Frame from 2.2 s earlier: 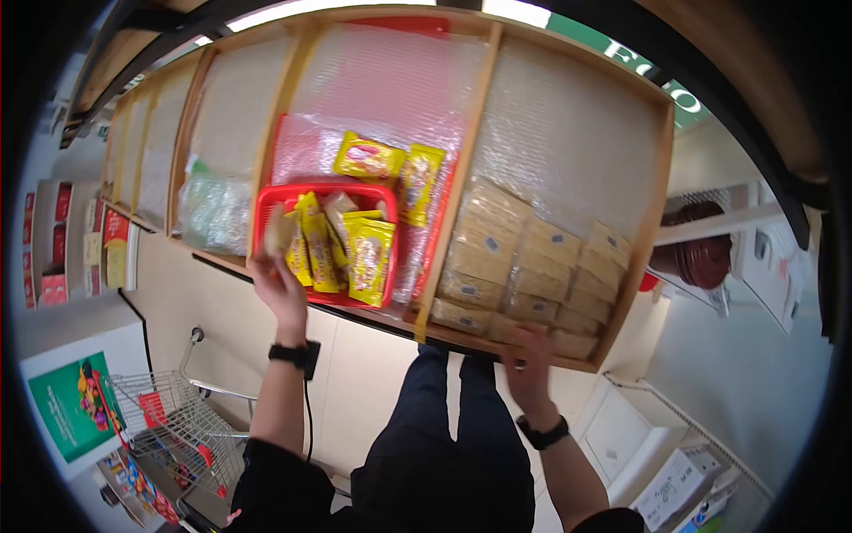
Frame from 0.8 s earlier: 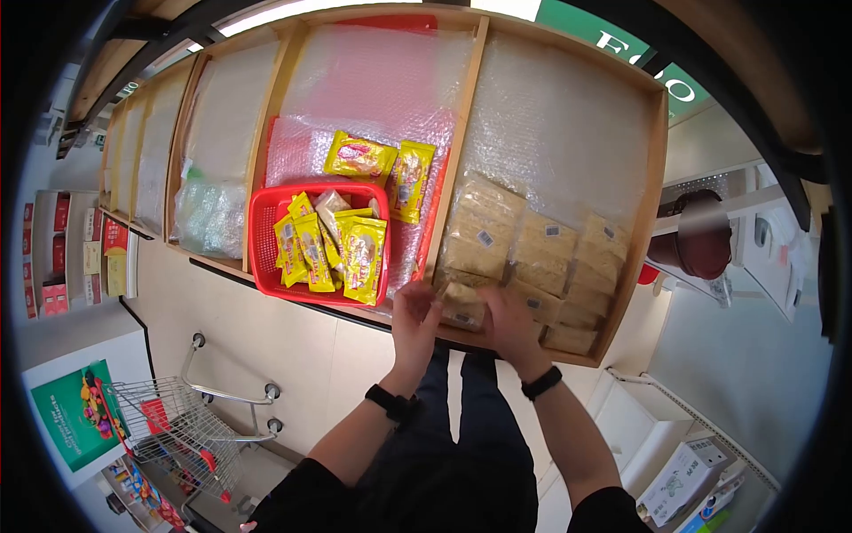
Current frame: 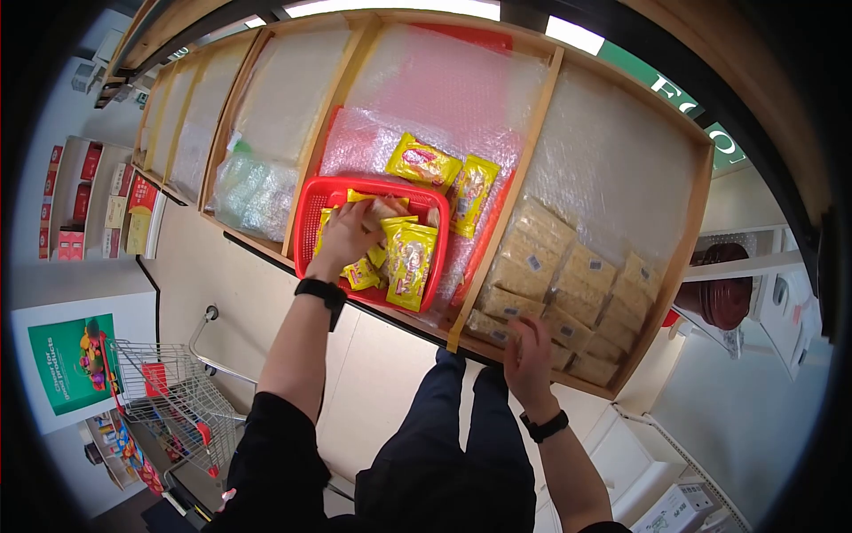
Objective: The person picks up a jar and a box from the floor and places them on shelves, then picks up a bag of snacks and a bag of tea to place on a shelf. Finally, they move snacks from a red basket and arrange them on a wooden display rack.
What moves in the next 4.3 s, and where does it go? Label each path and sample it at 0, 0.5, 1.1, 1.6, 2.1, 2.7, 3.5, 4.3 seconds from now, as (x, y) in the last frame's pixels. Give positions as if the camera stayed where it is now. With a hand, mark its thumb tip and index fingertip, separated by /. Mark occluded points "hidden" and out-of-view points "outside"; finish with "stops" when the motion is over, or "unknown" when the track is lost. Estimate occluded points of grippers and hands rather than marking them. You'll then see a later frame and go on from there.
tan snack packet: hidden hidden hidden (579, 337) (612, 359) (616, 357) hidden hidden
tan snack packet: hidden hidden hidden (543, 290) (533, 300) (547, 360) (611, 337) (618, 334)
tan snack packet: hidden hidden hidden (526, 304) (518, 311) (541, 370) (546, 362) (581, 309)
tan snack packet: hidden hidden hidden (508, 329) (499, 339) (509, 385) (509, 381) (506, 377)
left hand: (380, 237)/(367, 201) (384, 243)/(363, 220) (311, 198)/(299, 192) (511, 300)/(514, 281) (505, 306)/(516, 296) (533, 356)/(536, 341) (538, 355)/(536, 339) (515, 350)/(512, 345)
right hand: (512, 342)/(513, 324) (482, 339)/(482, 323) (506, 344)/(507, 326) (555, 345)/(562, 330) (619, 365)/(621, 363) (585, 360)/(582, 350) (609, 351)/(620, 333) (569, 336)/(576, 321)

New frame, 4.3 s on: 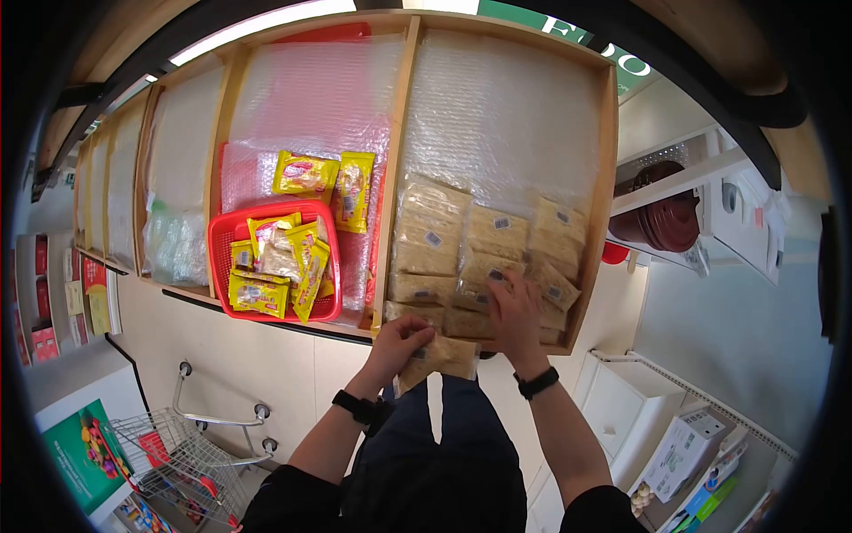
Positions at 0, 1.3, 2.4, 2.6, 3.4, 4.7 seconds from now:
tan snack packet: (439, 360) (424, 235) stops
tan snack packet: (280, 256) (280, 256) (235, 242) (385, 308) (500, 223) (500, 223)
tan snack packet: hidden hidden (229, 261) (364, 325) (457, 304) hidden
yellow snack packet: (310, 278) (313, 261) stops
left hand: (432, 332)/(430, 328) (326, 295)/(308, 272) (236, 273)/(221, 261) (352, 327)/(344, 299) (453, 307)/(452, 290) (378, 266)/(370, 247)
right hand: (488, 303)/(491, 286) (437, 240)/(433, 219) (412, 321)/(411, 299) (406, 326)/(412, 297) (504, 279)/(520, 254) (553, 291)/(552, 275)

